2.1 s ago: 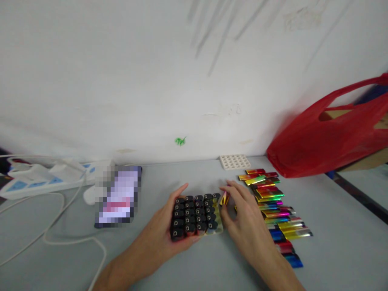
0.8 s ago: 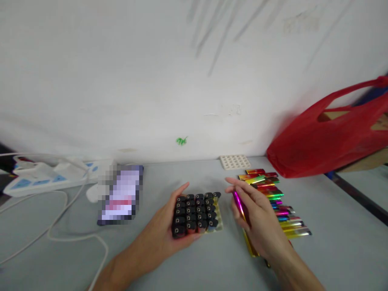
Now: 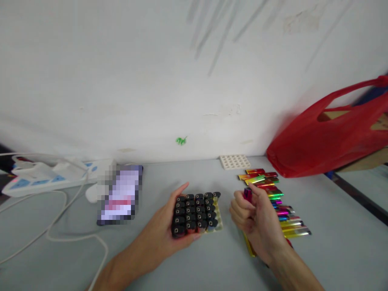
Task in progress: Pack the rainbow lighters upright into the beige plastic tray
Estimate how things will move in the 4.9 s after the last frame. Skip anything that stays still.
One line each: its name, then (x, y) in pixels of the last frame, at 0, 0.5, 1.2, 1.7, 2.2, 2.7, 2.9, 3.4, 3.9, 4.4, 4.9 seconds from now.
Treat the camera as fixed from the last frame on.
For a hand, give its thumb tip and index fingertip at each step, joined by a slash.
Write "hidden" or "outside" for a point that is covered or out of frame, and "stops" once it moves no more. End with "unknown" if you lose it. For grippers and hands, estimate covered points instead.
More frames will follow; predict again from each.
magenta and gold lighter: (247, 199) (246, 199) (239, 197) (220, 201) (216, 203) stops
silver and gold lighter: hidden hidden hidden hidden hidden (246, 240) (246, 240) (246, 240) (246, 240) (244, 236) (237, 240)
right hand: (245, 181)/(253, 210) (242, 182)/(252, 211) (239, 181)/(235, 198) (219, 197)/(214, 197) (217, 200)/(213, 199) (221, 195)/(219, 201) (221, 196)/(220, 201) (224, 194)/(221, 193) (254, 225)/(250, 220) (242, 238)/(246, 230) (232, 233)/(237, 235)

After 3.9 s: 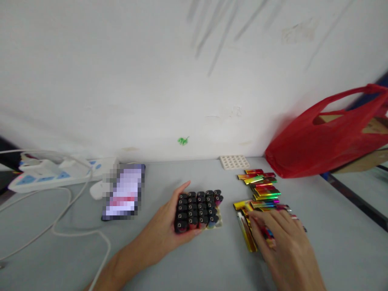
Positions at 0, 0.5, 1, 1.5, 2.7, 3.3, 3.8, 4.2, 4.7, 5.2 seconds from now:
silver and gold lighter: (244, 230) (244, 231) (237, 233) (243, 212) (239, 210) (239, 209) (237, 209) (223, 208) (221, 210) (220, 209)
right hand: (252, 222)/(249, 217) (241, 235)/(244, 227) (231, 230)/(236, 232) (243, 199)/(243, 229) (237, 199)/(241, 227) (236, 199)/(242, 227) (238, 197)/(231, 207) (229, 206)/(224, 203) (226, 209)/(221, 205) (234, 205)/(230, 198)

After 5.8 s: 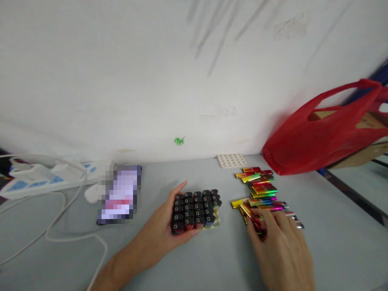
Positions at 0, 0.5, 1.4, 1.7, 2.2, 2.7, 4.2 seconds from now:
red and gold lighter: (251, 216) (245, 219) (243, 209) (238, 213) (238, 212) (235, 212) (218, 214)
right hand: (249, 217)/(253, 215) (238, 221)/(242, 213) (247, 191)/(246, 226) (235, 198)/(239, 228) (237, 196)/(238, 227) (235, 197)/(228, 209) (277, 244)/(284, 218)

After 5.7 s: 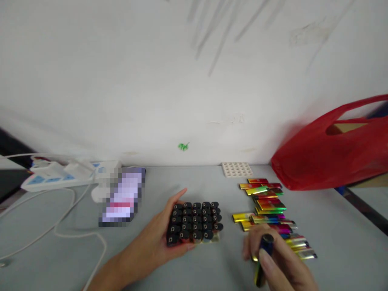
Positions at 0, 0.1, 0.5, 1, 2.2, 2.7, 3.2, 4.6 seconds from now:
beige tray filled with lighters: (195, 224) (194, 223) (196, 225) (195, 223) (195, 223) (196, 223) (197, 222) (201, 167)
blue and gold lighter: hidden (250, 237) (239, 252) (244, 248) (214, 249) (216, 247) (218, 236) hidden
left hand: (193, 242)/(186, 191) (192, 242)/(186, 191) (193, 243)/(188, 191) (194, 241)/(188, 191) (194, 241)/(188, 191) (190, 245)/(186, 189) (181, 245)/(182, 185) (195, 179)/(181, 158)

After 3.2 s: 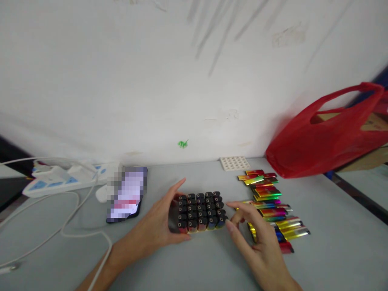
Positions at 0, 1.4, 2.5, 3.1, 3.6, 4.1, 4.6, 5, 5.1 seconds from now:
beige tray filled with lighters: (201, 213) (201, 163) stops
empty beige plastic tray: (235, 163) (235, 163) (195, 218) (200, 214) (201, 215) (202, 215) (202, 217) stops
red and gold lighter: (285, 247) (285, 247) (285, 247) (285, 247) (285, 247) (285, 247) (270, 247) (257, 247) (255, 247)
left hand: (188, 236)/(185, 181) (197, 175)/(181, 156) (190, 181)/(188, 179) (196, 199)/(199, 193) (197, 201)/(193, 184) (199, 204)/(193, 184) (201, 211)/(206, 203) (203, 214)/(208, 207) (203, 213)/(207, 206)
right hand: (231, 222)/(228, 206) (241, 172)/(238, 169) (195, 225)/(194, 223) (245, 214)/(241, 215) (266, 230)/(255, 224) (276, 244)/(271, 234) unknown

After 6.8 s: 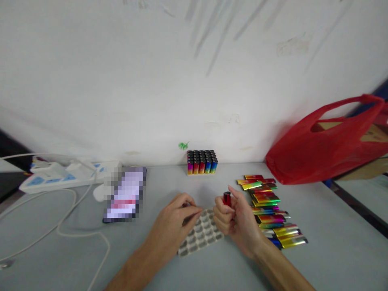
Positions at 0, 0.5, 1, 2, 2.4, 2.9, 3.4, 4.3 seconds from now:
empty beige plastic tray: (200, 231) (200, 232) (200, 231) (201, 233) (200, 232) (200, 229) (199, 230) (196, 218)
red and gold lighter: (227, 200) (228, 200) (229, 199) (211, 202) (211, 202) (210, 204) (214, 204) (219, 214)
left hand: (199, 213)/(206, 215) (198, 212)/(207, 214) (199, 213)/(207, 214) (201, 215)/(207, 218) (200, 214)/(206, 216) (199, 212)/(205, 214) (198, 211)/(202, 213) (188, 205)/(183, 204)
right hand: (226, 186)/(232, 212) (227, 190)/(234, 214) (228, 189)/(234, 212) (210, 196)/(204, 197) (213, 197)/(209, 202) (209, 204)/(205, 206) (208, 206)/(206, 208) (209, 214)/(211, 219)

